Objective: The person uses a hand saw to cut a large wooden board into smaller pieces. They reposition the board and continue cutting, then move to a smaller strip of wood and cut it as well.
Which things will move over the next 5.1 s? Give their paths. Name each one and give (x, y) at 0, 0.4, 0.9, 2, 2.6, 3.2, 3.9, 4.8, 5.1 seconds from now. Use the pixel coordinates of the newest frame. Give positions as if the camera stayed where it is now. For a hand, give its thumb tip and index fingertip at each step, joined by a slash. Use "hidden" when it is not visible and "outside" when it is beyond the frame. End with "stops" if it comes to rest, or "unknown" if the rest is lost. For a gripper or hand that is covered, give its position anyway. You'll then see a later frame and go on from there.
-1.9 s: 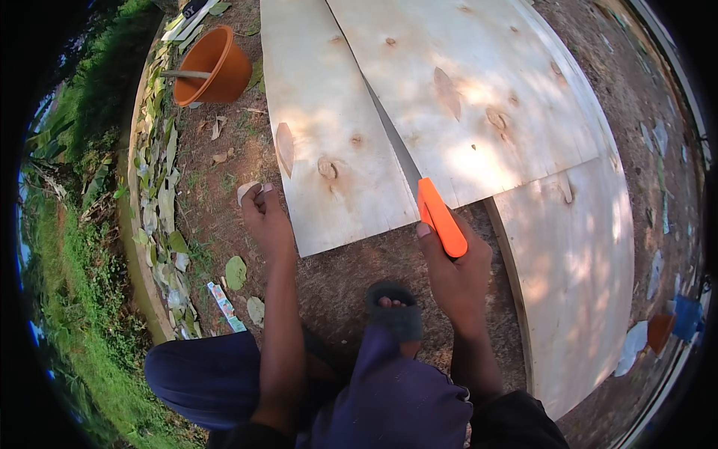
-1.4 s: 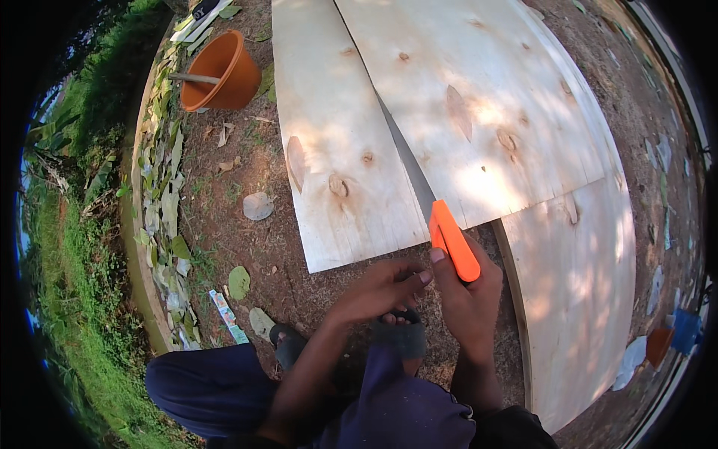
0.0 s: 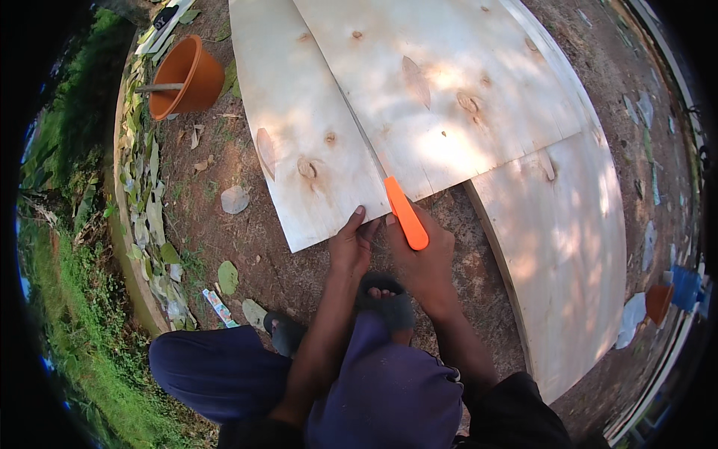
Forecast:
hand saw with orange handle: (388, 178) (372, 134) (372, 132) (394, 189) (416, 252) (417, 245) (387, 160) (383, 147) (420, 258)
right hand: (393, 222)/(399, 204) (377, 183)/(383, 169) (380, 184)/(387, 166) (400, 227)/(403, 214) (423, 294)/(428, 273) (427, 290)/(431, 273) (396, 206)/(400, 192) (394, 190)/(398, 181) (425, 293)/(428, 270)

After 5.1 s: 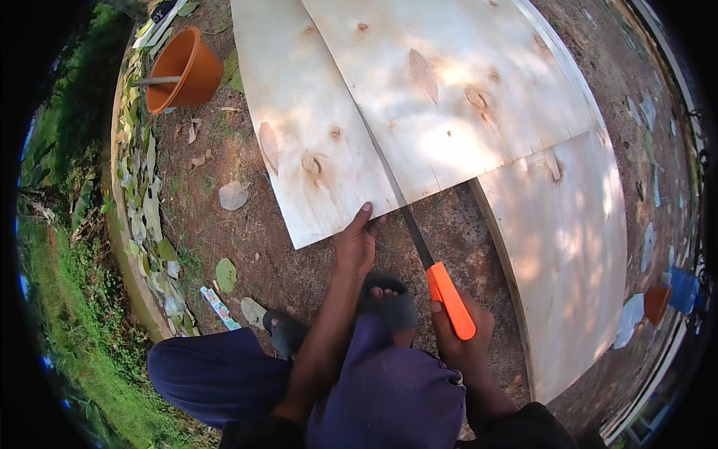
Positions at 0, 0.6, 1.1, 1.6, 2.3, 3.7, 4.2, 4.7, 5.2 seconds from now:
hand saw with orange handle: (426, 255) (406, 208) (407, 212) (408, 208) (448, 271) (396, 160) (393, 161) (399, 167) (406, 183)
narrow plywood strip: (298, 103) (296, 103) (294, 105) (297, 105) (300, 79) (304, 78) (297, 88) stops
left hand: (368, 206)/(357, 193) (367, 204)/(356, 191) (366, 207)/(355, 195) (368, 206)/(355, 193) (366, 172)/(363, 166) (360, 168)/(356, 160) stops
right hand: (431, 291)/(434, 268) (412, 252)/(418, 228) (411, 257)/(417, 234) (414, 249)/(418, 232) (457, 334)/(468, 309) (401, 202)/(404, 188) (398, 201)/(401, 191) (398, 207)/(405, 185) (406, 226)/(415, 202)

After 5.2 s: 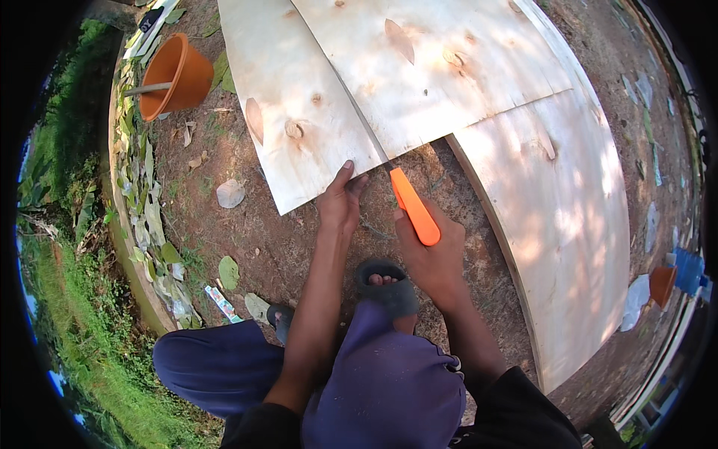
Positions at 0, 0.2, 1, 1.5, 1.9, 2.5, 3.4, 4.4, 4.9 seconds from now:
hand saw with orange handle: (395, 171) (428, 247) (397, 172) (400, 182) (382, 146) (413, 214) (377, 139) (378, 140) (383, 152)
right hand: (397, 214)/(405, 190) (438, 299)/(444, 270) (402, 214)/(407, 197) (406, 225)/(409, 213) (392, 194)/(395, 180) (419, 262)/(423, 235) (383, 185)/(388, 163) (383, 180)/(386, 168) (389, 193)/(394, 170)

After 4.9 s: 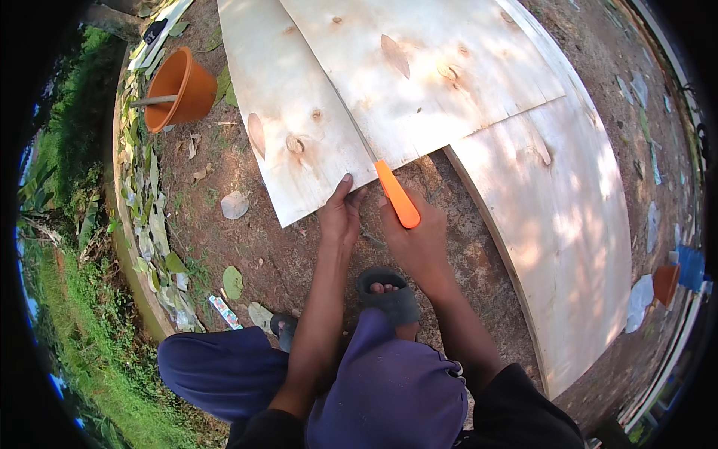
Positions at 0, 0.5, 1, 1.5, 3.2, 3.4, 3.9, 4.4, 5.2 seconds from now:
hand saw with orange handle: (379, 164) (383, 164) (389, 182) (391, 194) (412, 239) (386, 174) (378, 168) (371, 149) (426, 262)
left hand: (347, 177)/(346, 171) (350, 179)/(346, 170) (350, 176)/(347, 170) (346, 176)/(344, 170) (347, 185)/(345, 181) (347, 178)/(347, 175) (344, 177)/(345, 174) (349, 177)/(349, 172) (333, 144)/(333, 144)
right hand: (386, 203)/(390, 181) (390, 205)/(394, 185) (398, 226)/(403, 204) (397, 238)/(404, 210) (419, 285)/(425, 258) (393, 224)/(399, 206) (387, 223)/(396, 199) (377, 187)/(382, 172) (441, 317)/(445, 295)

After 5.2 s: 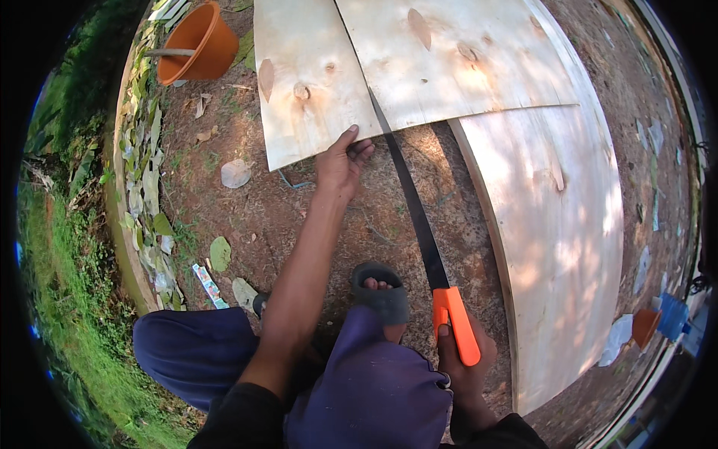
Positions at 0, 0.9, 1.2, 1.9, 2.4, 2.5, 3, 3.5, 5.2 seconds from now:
hand saw with orange handle: (434, 264) (402, 187) (405, 177) (398, 171) (395, 155) (414, 213) (414, 212) (420, 225) (571, 237)
narrow plywood strip: (307, 58) (301, 62) (308, 62) (309, 60) (310, 59) (311, 61) (310, 63) (312, 61) outside
left hand: (355, 127)/(353, 128) (352, 128)/(352, 128) (355, 127)/(354, 126) (358, 128)/(355, 124) (358, 125)/(357, 121) (355, 129)/(353, 125) (357, 133)/(355, 131) (358, 130)/(355, 127) (376, 148)/(382, 151)
right hand: (440, 322)/(447, 300) (410, 235)/(416, 220) (407, 231)/(415, 212) (414, 217)/(419, 211) (412, 185)/(417, 185) (429, 251)/(435, 235) (427, 253)/(432, 236) (432, 268)/(437, 251) (536, 260)/(562, 251)

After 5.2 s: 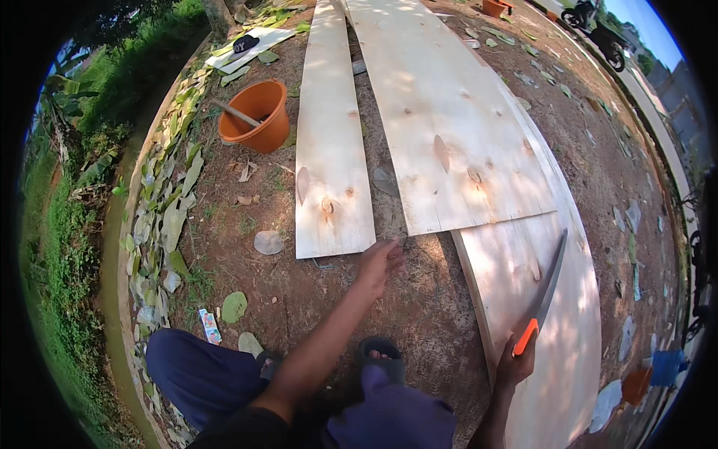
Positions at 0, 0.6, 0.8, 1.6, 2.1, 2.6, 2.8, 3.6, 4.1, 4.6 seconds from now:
wide plywood sheet: (440, 99) (437, 77) (437, 63) (393, 86) (457, 56) (474, 64) (462, 63) (408, 8) outside outside
left hand: (393, 241)/(395, 244) (427, 191)/(428, 198) (431, 159)/(431, 169) (310, 252)/(319, 246) (584, 288)/(520, 305) (646, 278)/(611, 248) (584, 257)/(570, 139) (473, 353)/(458, 257) (399, 387)/(379, 283) (406, 14)/(397, 26)
right hand: (516, 333)/(539, 323) (505, 340)/(526, 330) (507, 339)/(527, 329) (493, 285)/(512, 266) (474, 300)/(480, 285) (451, 314)/(454, 297) (440, 307)/(441, 289) (440, 52)/(470, 36) (455, 144)/(492, 76) (499, 93)/(523, 29)

